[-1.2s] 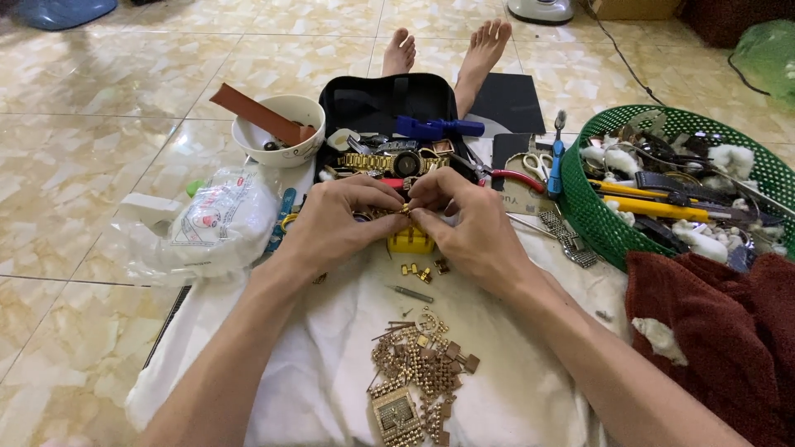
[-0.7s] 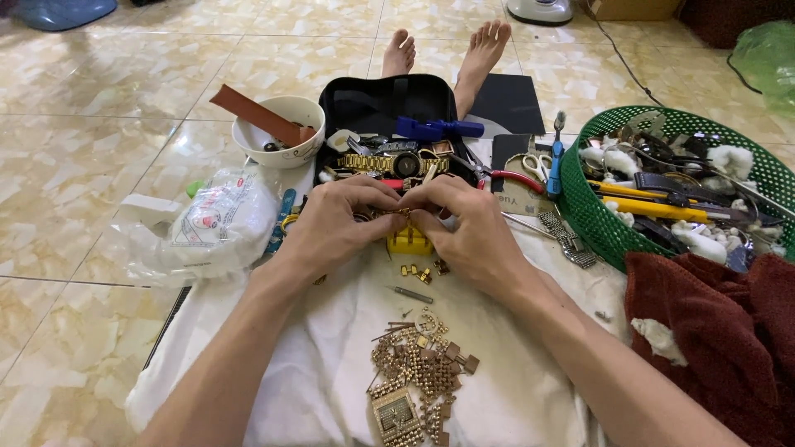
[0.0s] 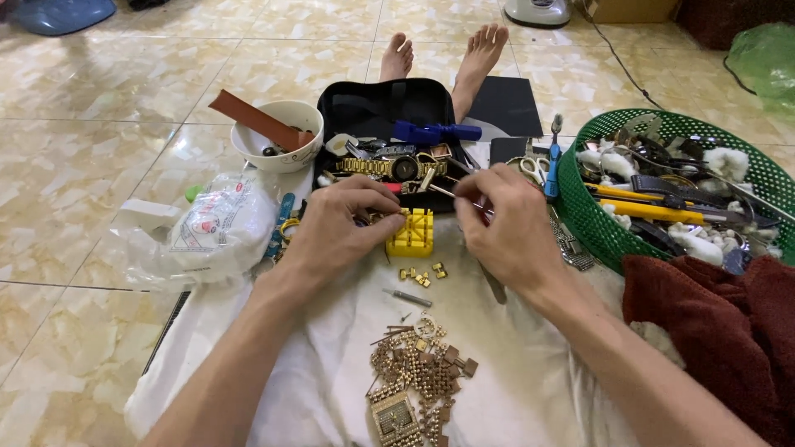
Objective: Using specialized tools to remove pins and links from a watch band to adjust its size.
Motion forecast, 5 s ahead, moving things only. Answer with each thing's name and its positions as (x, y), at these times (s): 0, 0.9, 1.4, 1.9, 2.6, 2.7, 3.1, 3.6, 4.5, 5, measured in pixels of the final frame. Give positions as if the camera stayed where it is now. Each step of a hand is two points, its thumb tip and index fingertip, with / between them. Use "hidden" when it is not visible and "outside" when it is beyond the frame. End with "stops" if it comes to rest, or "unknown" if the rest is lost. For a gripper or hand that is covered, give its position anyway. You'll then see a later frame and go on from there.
gold watch band: (370, 216) (363, 216) (363, 216) (362, 216) (365, 217) (364, 218) (364, 218) (363, 217) (345, 208) (343, 204)
small metal hammer: (457, 197) (464, 186) (450, 202) (449, 197) (444, 203) (446, 193) (446, 194) (442, 208) (463, 201) (453, 199)
yellow watch band holder block: (410, 233) (410, 233) (410, 233) (410, 233) (410, 233) (410, 233) (410, 233) (410, 233) (410, 233) (428, 231)
left hand: (401, 219)/(404, 213) (387, 218)/(390, 208) (382, 221)/(388, 212) (389, 217)/(393, 213) (397, 216)/(391, 209) (400, 215)/(390, 211) (397, 218)/(392, 210) (395, 218)/(394, 207) (374, 194)/(384, 197) (373, 184)/(372, 202)
right hand: (459, 200)/(455, 197) (493, 195)/(482, 188) (477, 206)/(467, 202) (474, 201)/(466, 197) (468, 205)/(459, 203) (475, 200)/(464, 195) (477, 201)/(465, 198) (465, 210)/(454, 207) (462, 219)/(456, 194) (436, 255)/(427, 206)

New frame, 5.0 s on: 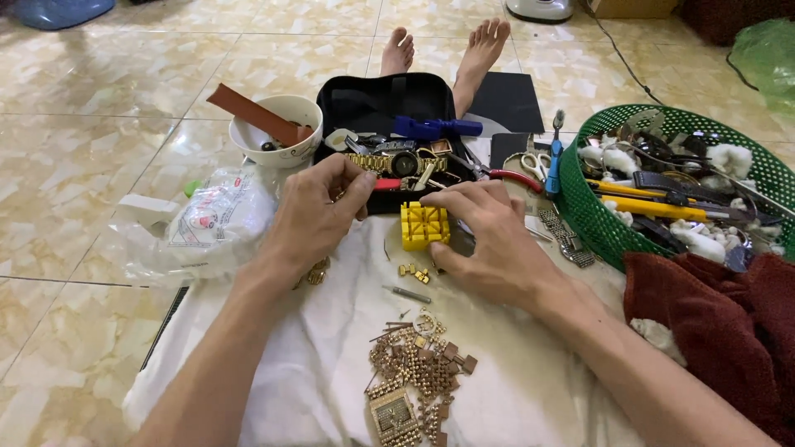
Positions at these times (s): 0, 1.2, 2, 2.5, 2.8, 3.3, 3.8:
gold watch band: (339, 199) (344, 205) (351, 212) (359, 205) (362, 208) (371, 209) (373, 210)
small gold band link: (441, 269) (436, 263) (441, 242) (444, 229) (426, 200) (409, 197) (409, 202)
left hand: (369, 179)/(368, 196) (370, 184)/(377, 195) (373, 203)/(380, 212) (380, 203)/(394, 207) (385, 205)/(399, 208) (391, 208)/(405, 213) (395, 210)/(405, 210)
right hand: (433, 250)/(424, 200) (443, 275)/(424, 263) (449, 277)/(438, 269) (449, 236)/(438, 216) (435, 208)/(427, 185) (415, 202)/(410, 176) (414, 203)/(427, 184)

